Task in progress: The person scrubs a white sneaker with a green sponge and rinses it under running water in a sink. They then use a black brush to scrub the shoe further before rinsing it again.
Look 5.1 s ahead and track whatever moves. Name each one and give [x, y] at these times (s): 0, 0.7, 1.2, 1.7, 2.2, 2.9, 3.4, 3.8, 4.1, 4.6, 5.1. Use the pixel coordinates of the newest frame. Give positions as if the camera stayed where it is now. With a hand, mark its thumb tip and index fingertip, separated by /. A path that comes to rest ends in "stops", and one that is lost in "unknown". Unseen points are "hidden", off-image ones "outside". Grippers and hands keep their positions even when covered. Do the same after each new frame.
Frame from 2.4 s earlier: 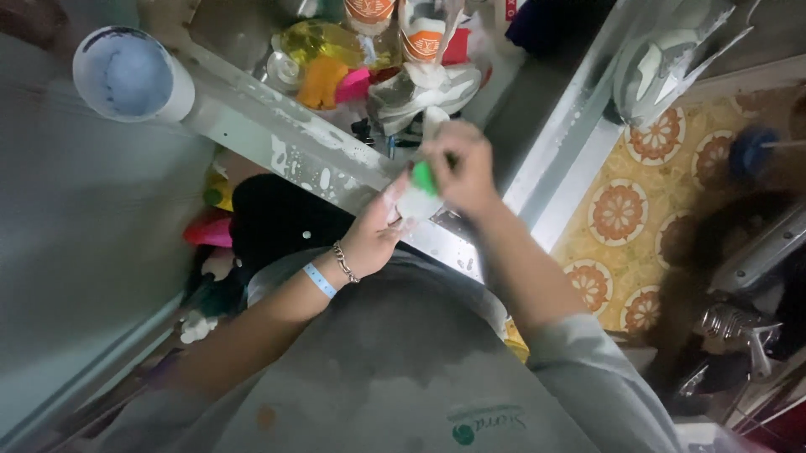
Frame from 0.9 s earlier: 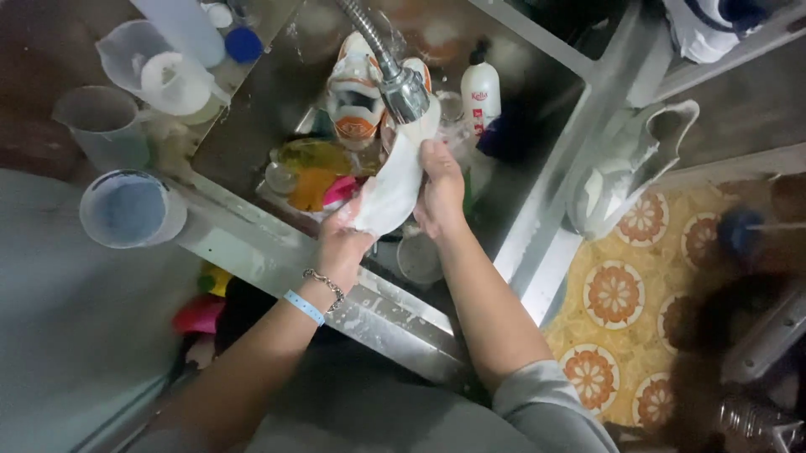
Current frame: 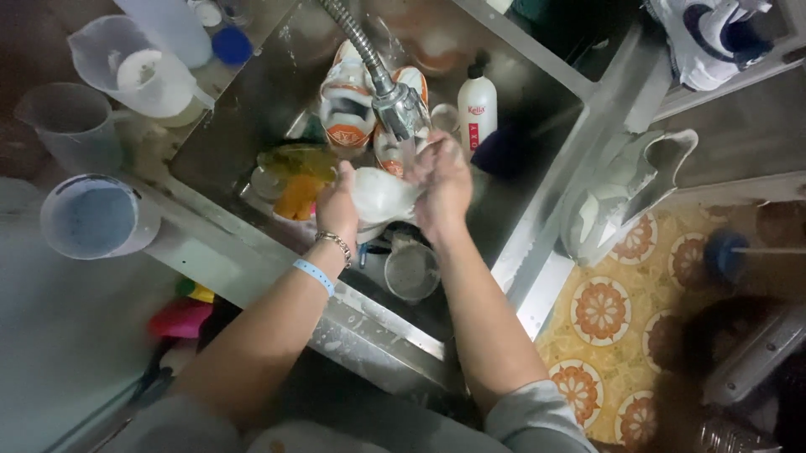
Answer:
white insole: [383, 196] [389, 160] [409, 189] [417, 162] [419, 184] [441, 185] [361, 194] [305, 249] [315, 284] [334, 321] [346, 319]
green scrub brush: hidden hidden [452, 203] hidden hidden hidden hidden [411, 265] [425, 278] [364, 353] [411, 311]
left hand: [353, 158]/[354, 181] [396, 131]/[380, 128] [407, 136]/[410, 142] [439, 154]/[428, 143] [428, 178]/[439, 160] [448, 159]/[450, 161] [356, 165]/[351, 154] [282, 263]/[251, 206] [300, 305]/[304, 273] [355, 351]/[334, 315] [351, 352]/[332, 316]
right hand: [449, 141]/[432, 132] [392, 183]/[403, 180] [402, 188]/[406, 198] [416, 171]/[413, 193] [448, 174]/[461, 161] [449, 229]/[456, 221] [390, 264]/[391, 261] [409, 280]/[421, 241] [420, 280]/[430, 245] [352, 349]/[361, 330] [405, 308]/[407, 292]

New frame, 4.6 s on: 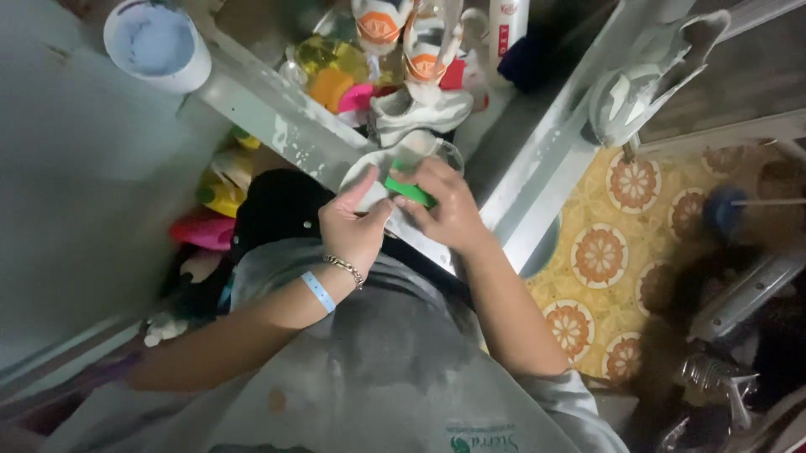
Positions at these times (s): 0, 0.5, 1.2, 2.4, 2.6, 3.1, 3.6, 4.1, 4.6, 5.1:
white insole: [375, 176] [386, 175] [380, 176] [377, 187] [386, 182] [388, 181] [379, 191] [401, 187] [391, 190] [390, 193]
green scrub brush: [409, 190] [454, 156] [403, 194] [413, 184] [429, 170] [431, 172] [401, 177] [425, 167] [415, 166] [412, 172]
left hand: [395, 204]/[376, 171] [391, 205]/[373, 173] [391, 212]/[374, 176] [388, 211]/[373, 174] [387, 212]/[374, 174] [389, 214]/[375, 171] [398, 207]/[375, 173] [395, 207]/[391, 182] stops
right hand: [394, 197]/[402, 181] [443, 165]/[448, 146] [400, 200]/[401, 186] [401, 200]/[400, 186] [406, 196]/[403, 184] [405, 197]/[405, 181] [387, 189]/[391, 168] [403, 186]/[406, 169] [395, 184]/[396, 167] [394, 189]/[393, 174]

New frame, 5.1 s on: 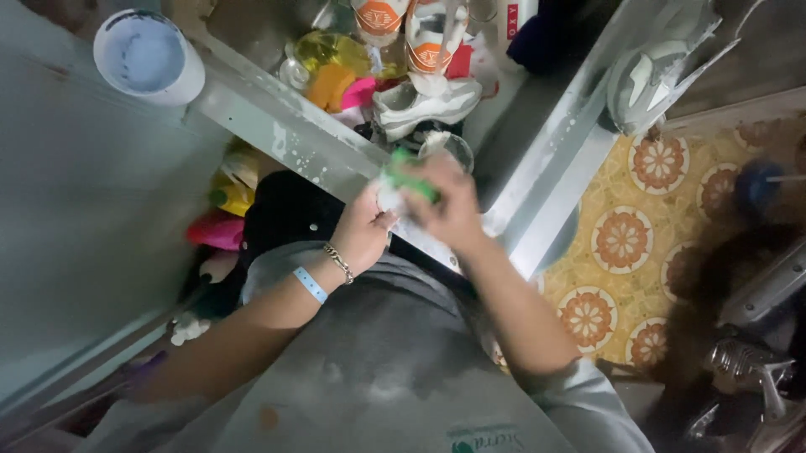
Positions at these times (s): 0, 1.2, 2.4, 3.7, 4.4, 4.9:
white insole: [393, 194] [339, 202] [374, 199] [376, 197] [387, 192] [411, 85]
green scrub brush: [411, 179] [418, 184] [445, 179] [442, 177] [460, 152] [516, 76]
left hand: [403, 204]/[398, 178] [391, 221]/[408, 204] [387, 228]/[409, 204] [388, 217]/[408, 206] [392, 215]/[409, 202] [409, 109]/[420, 78]
right hand: [393, 194]/[393, 178] [411, 189]/[420, 181] [418, 192]/[425, 183] [420, 189]/[427, 184] [438, 167]/[448, 159] [503, 76]/[530, 52]

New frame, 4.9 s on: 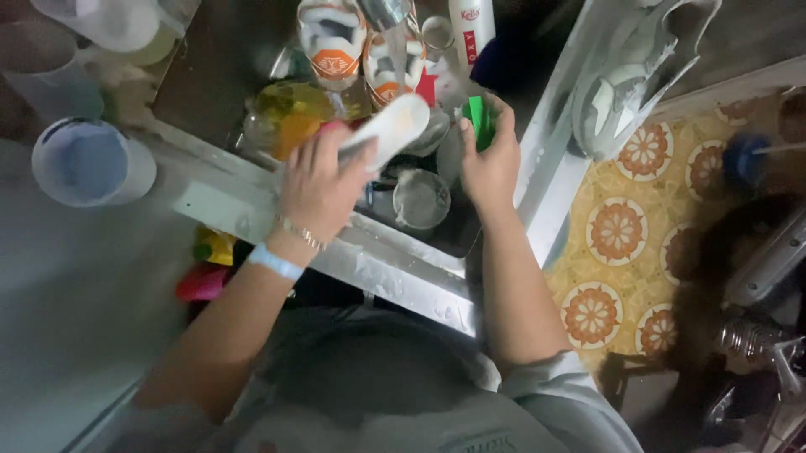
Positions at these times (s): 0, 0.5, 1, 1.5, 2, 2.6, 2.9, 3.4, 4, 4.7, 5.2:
white insole: [375, 136] [344, 107] [332, 104] [320, 113] stops
green scrub brush: [477, 121] [471, 114] [425, 189] [439, 151] [478, 104] [453, 221] [423, 259] [438, 224] [413, 250] [417, 258] [407, 269]
white and grey sneaker: [422, 132] [422, 132] [422, 132] [409, 80] [413, 86] [404, 166] [408, 166] [405, 167] [394, 163] [383, 159] [393, 157]
left hand: [374, 167]/[379, 138] [384, 151]/[376, 147] [403, 96]/[396, 118] [384, 84]/[378, 74] [394, 101]/[394, 113] [405, 258]/[399, 194] [402, 263]/[417, 207] [402, 264]/[401, 206] [411, 259]/[404, 213] [399, 261]/[392, 206] [415, 267]/[402, 207]
right hand: [465, 122]/[489, 95] [453, 125]/[477, 99] [427, 196]/[437, 199] [440, 170]/[455, 142] [465, 132]/[486, 89] [474, 193]/[458, 202] [441, 221]/[446, 235] [442, 198]/[450, 214] [420, 217]/[425, 234] [417, 226]/[426, 240] [414, 224]/[424, 240]

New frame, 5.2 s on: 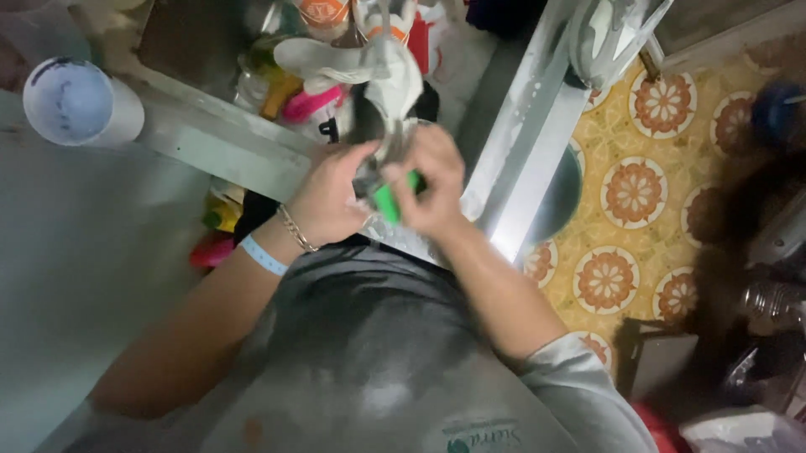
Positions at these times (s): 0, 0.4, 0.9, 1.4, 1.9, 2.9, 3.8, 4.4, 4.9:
green scrub brush: [392, 199] [419, 136] [421, 134] [423, 132] [422, 172] [390, 196] [418, 171] [435, 160] [425, 158]
white and grey sneaker: [388, 107] [362, 136] [361, 122] [343, 124] [358, 112] [349, 110] stops
left hand: [404, 205]/[390, 144] [364, 213]/[339, 154] [363, 236]/[370, 201] [359, 235]/[364, 200] [396, 191]/[401, 159] [404, 188]/[394, 183] [394, 200]/[394, 181] [390, 192]/[392, 178] [386, 190]/[390, 175]
right hand: [395, 150]/[409, 170] [396, 81]/[419, 95] [403, 167]/[404, 155] [424, 152]/[430, 119] [438, 139]/[436, 156] [390, 158]/[405, 177] [406, 156]/[412, 174] [443, 136]/[446, 152] [442, 129]/[448, 154]

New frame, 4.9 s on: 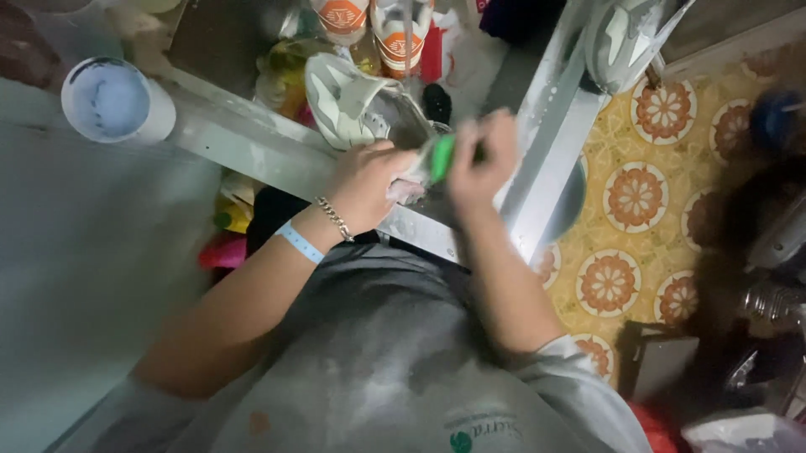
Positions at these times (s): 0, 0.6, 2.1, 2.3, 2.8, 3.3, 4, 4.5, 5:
green scrub brush: [441, 157] [434, 67] [434, 67] hidden hidden hidden hidden hidden hidden
white and grey sneaker: [368, 113] [371, 114] [326, 17] [342, 26] [352, 39] [372, 54] [377, 59] [375, 63] [360, 49]
black brush: [436, 102] [436, 102] [448, 132] [425, 159] [407, 105] [394, 105] [399, 106] [418, 94] [375, 140]
left hand: [405, 189]/[409, 174] [402, 199]/[408, 166] [287, 20]/[305, 14] [307, 35]/[328, 25] [322, 19]/[337, 21] [340, 27]/[355, 51] [346, 33]/[361, 52] [345, 34]/[357, 63] [322, 30]/[340, 50]
right hand: [464, 128]/[468, 152] [403, 149]/[384, 128] [474, 131]/[470, 136] [439, 153]/[436, 158] [443, 133]/[430, 114] [413, 107]/[415, 106] [427, 113]/[427, 111] [439, 107]/[434, 100] [380, 144]/[374, 156]

